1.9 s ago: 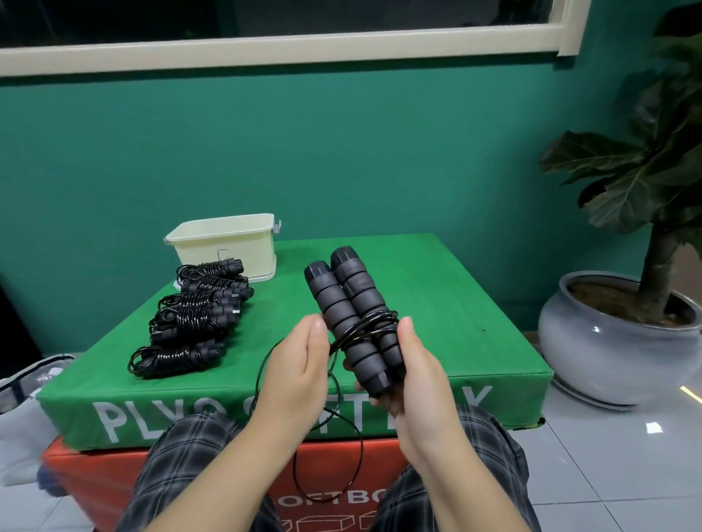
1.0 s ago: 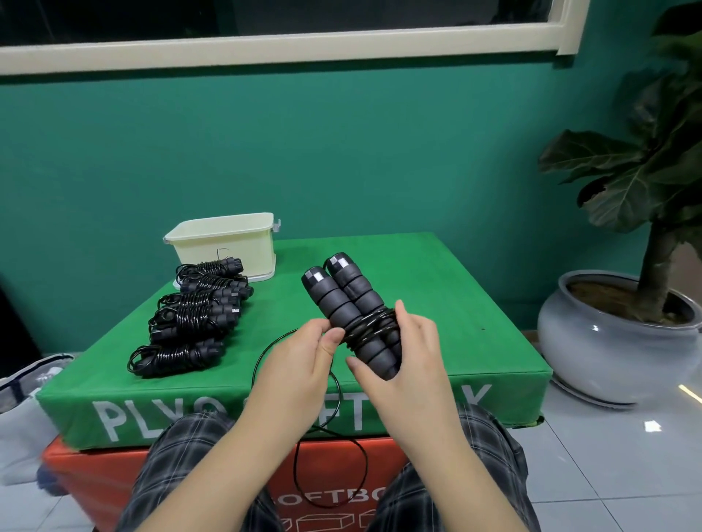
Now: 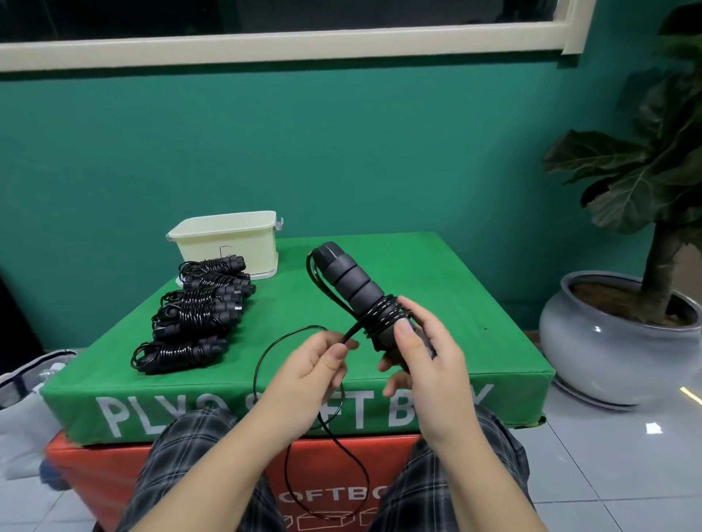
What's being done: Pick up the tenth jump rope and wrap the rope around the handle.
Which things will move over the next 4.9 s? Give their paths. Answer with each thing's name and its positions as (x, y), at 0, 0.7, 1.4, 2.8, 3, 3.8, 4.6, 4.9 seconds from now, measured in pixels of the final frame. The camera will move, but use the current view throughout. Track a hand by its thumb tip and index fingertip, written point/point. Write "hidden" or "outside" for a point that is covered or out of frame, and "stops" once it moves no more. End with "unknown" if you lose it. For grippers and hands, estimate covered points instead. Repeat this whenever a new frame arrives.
black jump rope with foam handles: (373, 307) (364, 313) (355, 321) (365, 324) (378, 320) (370, 330) (366, 330) (376, 325)
left hand: (345, 344)/(362, 346) (350, 334)/(368, 338) (342, 320)/(338, 359) (348, 334)/(341, 306) (354, 339)/(353, 304) (355, 336)/(337, 309) (344, 334)/(329, 300) (349, 338)/(342, 319)
right hand: (388, 318)/(394, 299) (344, 362)/(389, 290) (368, 338)/(374, 300) (384, 328)/(370, 295) (349, 358)/(390, 282) (365, 353)/(377, 322) (346, 361)/(376, 291) (352, 351)/(407, 283)

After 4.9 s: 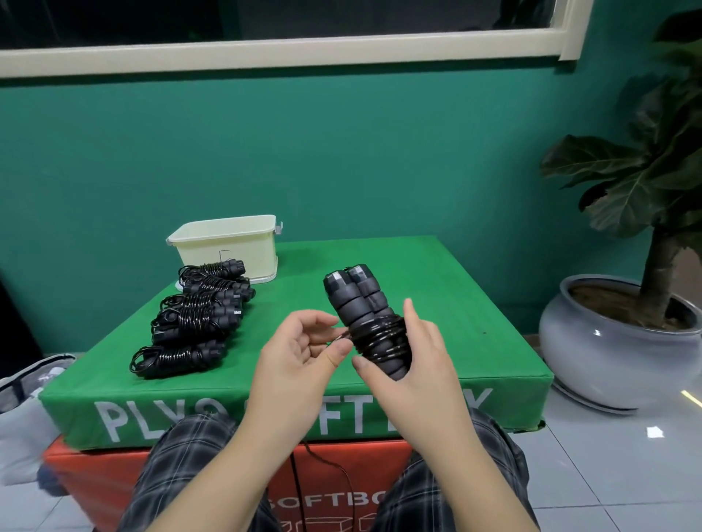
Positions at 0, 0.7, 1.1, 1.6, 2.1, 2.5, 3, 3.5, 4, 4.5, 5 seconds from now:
black jump rope with foam handles: (374, 329) (350, 334) (347, 337) (358, 336) (374, 327) (377, 321) (363, 338) (362, 334) (380, 326) (361, 335) (358, 340)
left hand: (348, 342)/(340, 324) (340, 347)/(335, 330) (341, 331)/(347, 348) (340, 335)/(342, 332) (352, 347)/(359, 327) (347, 349)/(363, 311) (352, 336)/(335, 317) (335, 325)/(343, 330) (333, 324)/(358, 326) (331, 331)/(330, 334) (334, 317)/(352, 331)
right hand: (350, 356)/(405, 288) (355, 359)/(364, 316) (354, 351)/(352, 309) (385, 327)/(377, 303) (340, 363)/(379, 308) (358, 353)/(387, 298) (365, 349)/(366, 318) (389, 326)/(373, 306) (348, 359)/(392, 295) (342, 359)/(369, 311) (361, 341)/(363, 310)

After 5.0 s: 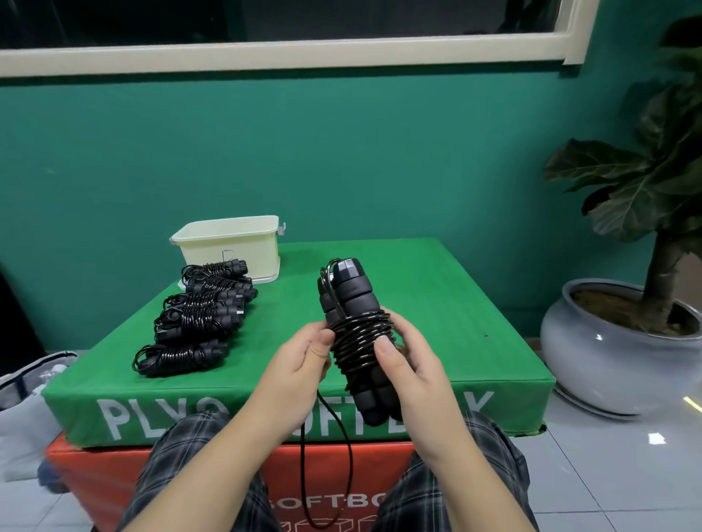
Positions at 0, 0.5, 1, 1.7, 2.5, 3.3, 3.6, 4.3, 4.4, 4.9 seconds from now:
black jump rope with foam handles: (361, 341) (374, 338) (379, 338) (360, 351) (373, 347) (360, 354) (348, 357) (367, 352) (372, 349) (383, 340)
left hand: (338, 318)/(355, 332) (349, 342)/(356, 365) (325, 354)/(355, 347) (329, 326)/(350, 345) (346, 337)/(343, 361) (308, 326)/(327, 340) (307, 343)/(320, 364) (324, 337)/(340, 354) (342, 345)/(348, 353) (333, 346)/(343, 366)
right hand: (365, 342)/(366, 312) (349, 370)/(387, 299) (356, 363)/(392, 296) (361, 353)/(361, 314) (337, 386)/(388, 302) (343, 385)/(365, 329) (348, 377)/(344, 320) (373, 348)/(379, 324) (378, 348)/(383, 316) (377, 349)/(400, 294)

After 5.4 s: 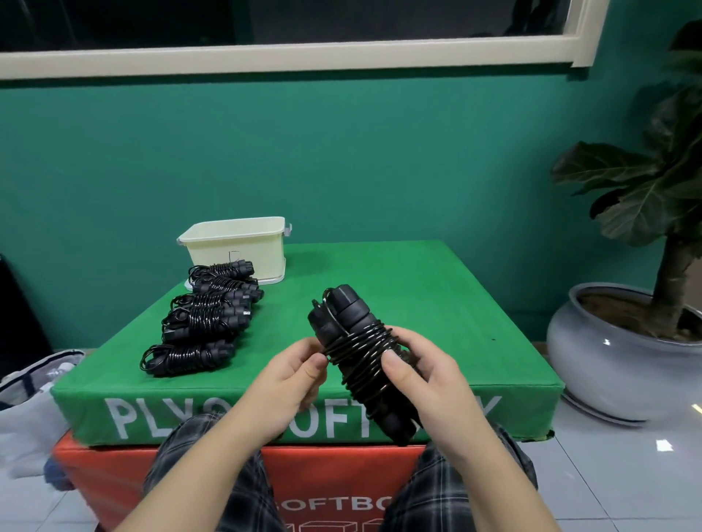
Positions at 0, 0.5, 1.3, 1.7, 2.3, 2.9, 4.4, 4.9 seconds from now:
black jump rope with foam handles: (366, 362) (367, 350) (371, 359) (376, 350) (352, 353) (338, 371) (336, 392) (329, 383)
left hand: (338, 361)/(343, 355) (353, 341)/(329, 380) (348, 353)/(326, 329) (345, 352)/(346, 338) (365, 345)/(353, 324) (351, 350)/(348, 340) (345, 352)/(352, 361) (340, 340)/(341, 355)
right hand: (379, 359)/(370, 334) (358, 364)/(369, 315) (358, 375)/(367, 337) (348, 378)/(373, 330) (347, 381)/(354, 336) (343, 378)/(354, 331) (417, 330)/(410, 307) (399, 346)/(394, 348)

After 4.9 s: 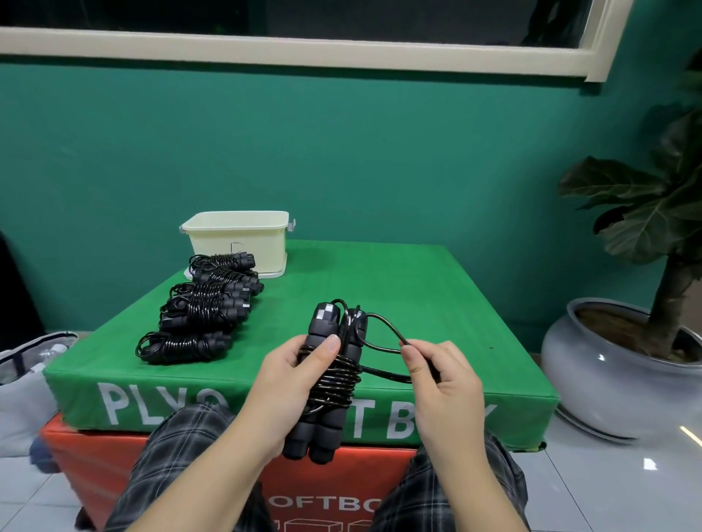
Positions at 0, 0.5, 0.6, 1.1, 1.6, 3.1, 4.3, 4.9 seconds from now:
black jump rope with foam handles: (329, 381) (341, 396) (339, 400) (333, 381) (347, 383) (412, 359) (393, 377) (312, 335)
left hand: (343, 338)/(343, 353) (367, 365)/(365, 360) (365, 370)/(364, 366) (351, 340)/(349, 346) (350, 341)/(358, 337) (294, 321)/(277, 356) (352, 360)/(345, 384) (291, 302)/(288, 310)
right hand: (402, 348)/(397, 349) (399, 347)/(402, 334) (388, 349)/(385, 354) (381, 355)/(401, 328) (379, 340)/(362, 331) (411, 341)/(420, 309) (382, 374)/(392, 339) (298, 337)/(315, 309)

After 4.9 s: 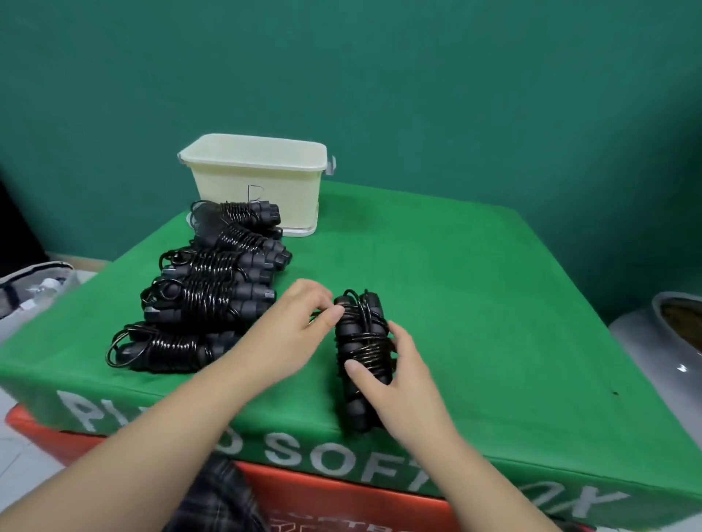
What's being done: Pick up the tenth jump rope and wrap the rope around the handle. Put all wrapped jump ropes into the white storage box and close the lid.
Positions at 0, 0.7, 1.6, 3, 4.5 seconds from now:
black jump rope with foam handles: (364, 353) (318, 298) stops
white plastic storage box: (258, 181) (258, 181) (298, 174) (552, 221) (427, 281)
coiled black jump rope: (236, 215) (236, 215) (236, 215) (236, 215) (199, 145)
left hand: (341, 310)/(337, 324) (253, 239)/(257, 232) (230, 233)/(258, 238) (238, 305)/(238, 292) (166, 153)/(250, 158)
right hand: (348, 364)/(376, 321) (317, 230)/(336, 216) (342, 178)/(304, 163) (556, 292)/(527, 265) (367, 257)/(363, 251)

